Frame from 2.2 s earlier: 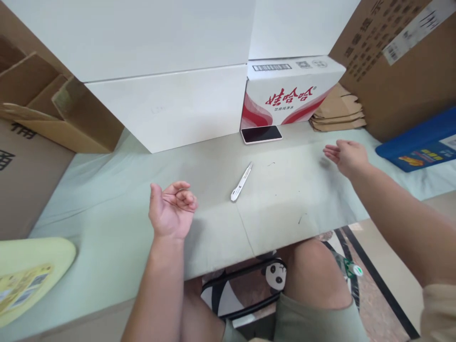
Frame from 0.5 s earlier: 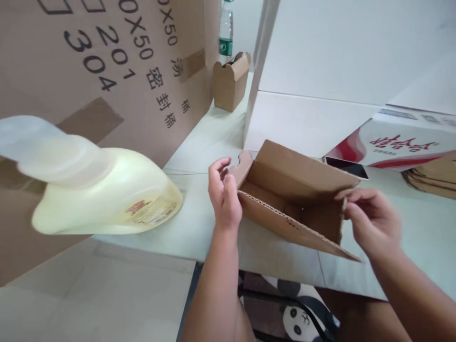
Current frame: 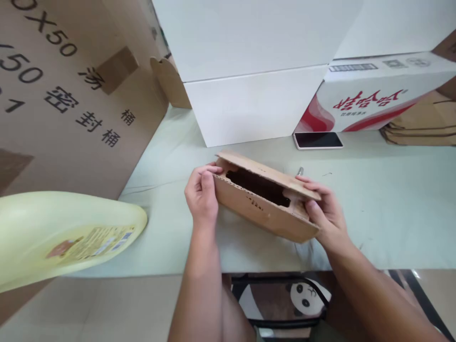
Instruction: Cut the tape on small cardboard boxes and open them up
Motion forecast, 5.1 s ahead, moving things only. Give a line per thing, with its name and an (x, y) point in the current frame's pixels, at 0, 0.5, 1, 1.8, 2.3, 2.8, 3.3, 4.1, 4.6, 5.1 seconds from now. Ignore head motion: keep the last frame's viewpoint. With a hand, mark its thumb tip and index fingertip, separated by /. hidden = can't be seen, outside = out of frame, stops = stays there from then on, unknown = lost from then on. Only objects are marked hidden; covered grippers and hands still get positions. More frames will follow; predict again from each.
small brown cardboard box: (264, 198) (264, 196) (243, 173) (269, 174) (256, 204) (261, 208) (271, 211) (304, 233) (300, 232) (299, 233)
white utility knife: (300, 172) (300, 172) (300, 172) (300, 172) (300, 172) (300, 172) (307, 188) (426, 224) (346, 223) (332, 229)
left hand: (205, 169)/(220, 173) (222, 174)/(232, 169) (194, 173)/(197, 166) (239, 181)/(244, 204) (223, 176)/(207, 159) (233, 182)/(221, 170) (236, 185)/(239, 176) (267, 199)/(270, 188) (264, 197)/(266, 189) (263, 196)/(266, 190)
right hand: (306, 200)/(303, 188) (319, 207)/(299, 195) (300, 206)/(282, 191) (330, 208)/(313, 183) (312, 220)/(299, 211) (309, 191)/(302, 183) (299, 197)/(298, 192) (368, 208)/(361, 198) (313, 213)/(294, 197) (300, 219)/(287, 207)

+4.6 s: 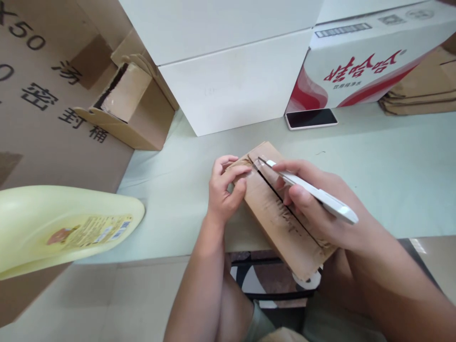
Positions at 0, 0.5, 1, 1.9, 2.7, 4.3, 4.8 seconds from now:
small brown cardboard box: (285, 211) (284, 212) (286, 211) (291, 211) (288, 214) (235, 210) (267, 170)
white utility knife: (312, 192) (301, 200) (372, 195) (399, 185) (386, 190) (285, 158) hidden
left hand: (245, 178)/(250, 172) (244, 178)/(250, 173) (242, 179)/(244, 160) (247, 177)/(260, 159) (239, 178)/(248, 173) unknown
right hand: (284, 187)/(271, 175) (274, 194)/(264, 185) (357, 180)/(318, 185) (358, 165)/(317, 171) (353, 168)/(313, 172) (284, 183)/(275, 197) (286, 205)/(283, 182)

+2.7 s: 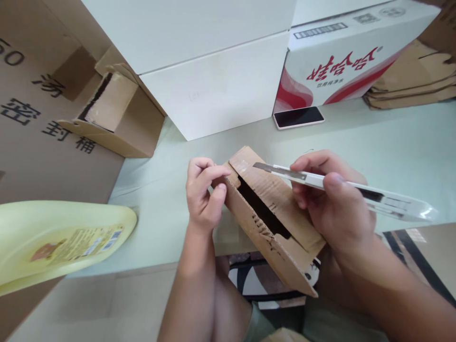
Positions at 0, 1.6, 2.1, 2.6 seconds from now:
small brown cardboard box: (271, 217) (226, 214) (254, 172) (249, 155)
white utility knife: (349, 191) (272, 161) stops
right hand: (321, 170)/(292, 174) (270, 185)/(264, 199) (273, 207)/(271, 183) unknown

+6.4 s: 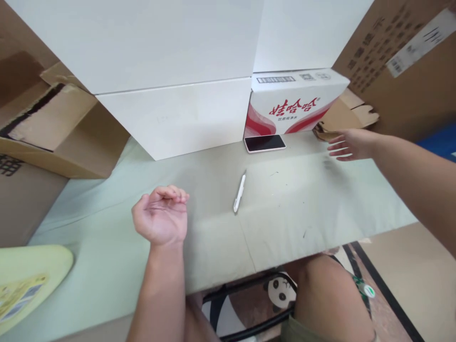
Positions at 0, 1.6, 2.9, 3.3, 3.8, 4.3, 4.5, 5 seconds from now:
small brown cardboard box: (64, 133) (180, 218) (200, 235) (206, 224) (213, 225) (202, 222) (198, 221) (203, 221)
left hand: (145, 192)/(169, 200) (22, 242)/(40, 213) (116, 215)/(131, 236) (133, 200)/(151, 201) (167, 192)/(170, 189) (147, 194)/(147, 191) (146, 198)/(124, 183) (147, 198)/(158, 188)
right hand: (334, 129)/(331, 140) (228, 229)/(222, 243) (261, 231)/(263, 215) (256, 228)/(249, 205) (260, 225)/(251, 219) (257, 217)/(240, 203) (251, 220)/(239, 201) (252, 216)/(241, 198)

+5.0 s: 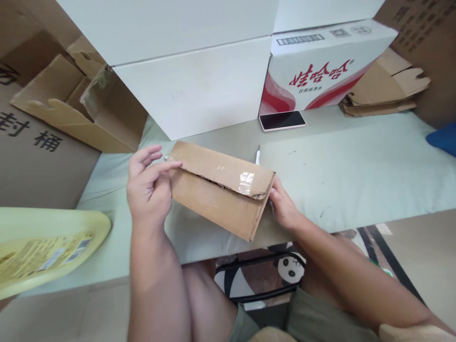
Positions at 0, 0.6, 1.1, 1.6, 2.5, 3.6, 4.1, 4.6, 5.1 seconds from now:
small brown cardboard box: (219, 190) (229, 152) (241, 157) (218, 172) (230, 180) (257, 169) stops
white utility knife: (257, 155) (257, 155) (257, 155) (257, 155) (270, 171) (333, 165) (343, 175) (361, 191) (369, 192)
left hand: (167, 168)/(176, 159) (173, 163)/(183, 163) (212, 168)/(210, 185) (198, 174)/(194, 165) (211, 183)/(216, 172) (239, 176)/(244, 164) (240, 178)/(245, 164) stops

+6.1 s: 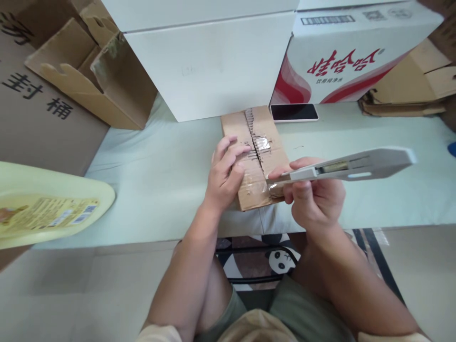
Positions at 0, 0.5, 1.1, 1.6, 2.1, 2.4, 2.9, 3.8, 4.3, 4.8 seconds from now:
white utility knife: (343, 168) (345, 170) (360, 159) (362, 161) (338, 166) (323, 172) (334, 170) (346, 163) (309, 165) (301, 165)
right hand: (290, 186)/(280, 176) (298, 185)/(284, 174) (315, 177)/(303, 168) (316, 178)/(304, 168) (292, 181)/(283, 187) (284, 186)/(275, 189) (293, 183)/(277, 183) (304, 181)/(283, 175) (285, 181)/(270, 183) (281, 181)/(265, 183)

